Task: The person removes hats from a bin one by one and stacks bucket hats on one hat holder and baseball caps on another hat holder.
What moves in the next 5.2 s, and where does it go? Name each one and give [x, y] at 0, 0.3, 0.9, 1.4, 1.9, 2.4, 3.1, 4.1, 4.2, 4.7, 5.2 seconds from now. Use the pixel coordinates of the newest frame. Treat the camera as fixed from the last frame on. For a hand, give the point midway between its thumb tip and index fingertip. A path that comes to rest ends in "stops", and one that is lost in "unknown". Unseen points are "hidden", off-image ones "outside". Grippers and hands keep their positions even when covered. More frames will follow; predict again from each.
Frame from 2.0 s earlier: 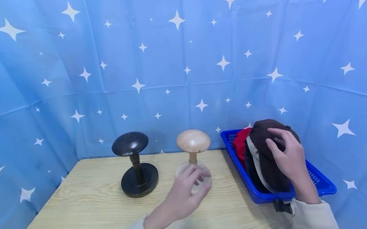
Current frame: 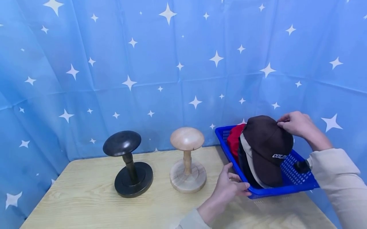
dark brown Colorado baseball cap: [267, 146] [268, 147] [272, 144] [278, 132] [267, 126] [241, 138] [219, 135] [189, 128] [189, 128] [188, 132] [188, 139]
left hand: [245, 173] [245, 173] [246, 174] [246, 174] [242, 167] [241, 172] [208, 162] [178, 149] [177, 148] [176, 149] [174, 155]
right hand: [284, 122] [285, 123] [288, 115] [296, 97] [292, 90] [275, 99] [265, 110] [216, 134] [216, 134] [213, 138] [212, 144]

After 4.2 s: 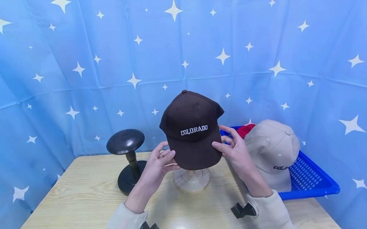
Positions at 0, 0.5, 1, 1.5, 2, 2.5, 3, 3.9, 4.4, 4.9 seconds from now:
dark brown Colorado baseball cap: [192, 128] [192, 131] [191, 139] [193, 149] [192, 157] [192, 161] [190, 163] stops
left hand: [180, 148] [179, 149] [177, 154] [179, 162] [179, 168] [179, 171] [180, 174] [177, 173] stops
right hand: [220, 135] [217, 139] [216, 145] [215, 153] [213, 164] stops

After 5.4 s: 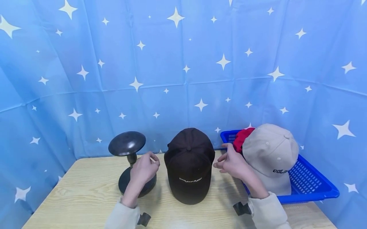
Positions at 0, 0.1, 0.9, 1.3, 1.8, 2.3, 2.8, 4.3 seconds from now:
beige Colorado baseball cap: [271, 156] [271, 156] [271, 156] [271, 156] [271, 156] [270, 158] [270, 158] [272, 146]
left hand: [162, 162] [160, 159] [211, 171] [233, 180] [246, 179] [247, 177] [252, 179] [250, 171]
right hand: [222, 155] [224, 152] [253, 137] [275, 125] [283, 130] [292, 138] [290, 139] [300, 114]

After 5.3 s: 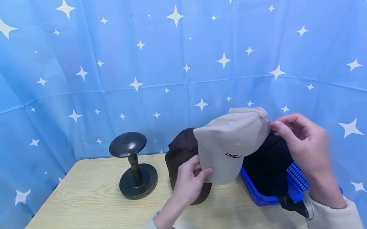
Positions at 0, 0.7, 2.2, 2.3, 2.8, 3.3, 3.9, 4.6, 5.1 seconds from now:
beige Colorado baseball cap: [229, 142] [203, 131] [189, 131] [189, 131] [191, 135] [192, 142] [193, 148] [194, 157] [194, 162]
left hand: [217, 166] [194, 155] [175, 148] [175, 148] [178, 150] [177, 156] [177, 159] [180, 165] [180, 169]
right hand: [278, 125] [229, 140] [217, 140] [216, 142] [220, 149] [218, 155] [218, 160] [221, 168] [220, 176]

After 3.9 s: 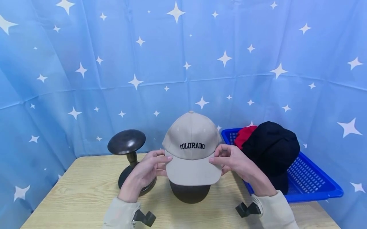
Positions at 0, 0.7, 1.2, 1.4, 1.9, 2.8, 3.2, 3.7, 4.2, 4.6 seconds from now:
beige Colorado baseball cap: [192, 147] [193, 156] [193, 160] [192, 162] stops
left hand: [176, 158] [179, 163] [179, 168] [179, 170] [178, 172] [179, 175] [179, 176] [178, 176] [171, 174] [185, 184]
right hand: [217, 159] [221, 167] [219, 175] [218, 177] [215, 181] [214, 182] [215, 181] [216, 182] [220, 177] [223, 168]

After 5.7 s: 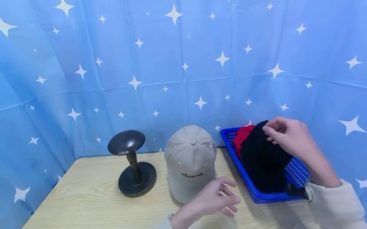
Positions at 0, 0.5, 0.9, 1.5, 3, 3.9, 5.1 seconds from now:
black baseball cap: [265, 157] [265, 157] [267, 154] [269, 154] [266, 147] [263, 149] [238, 133]
left hand: [243, 193] [250, 179] [250, 177] [250, 177] [255, 170] [251, 173] [227, 159]
right hand: [268, 129] [284, 131] [286, 136] [286, 129] [292, 114] [300, 133] [262, 141]

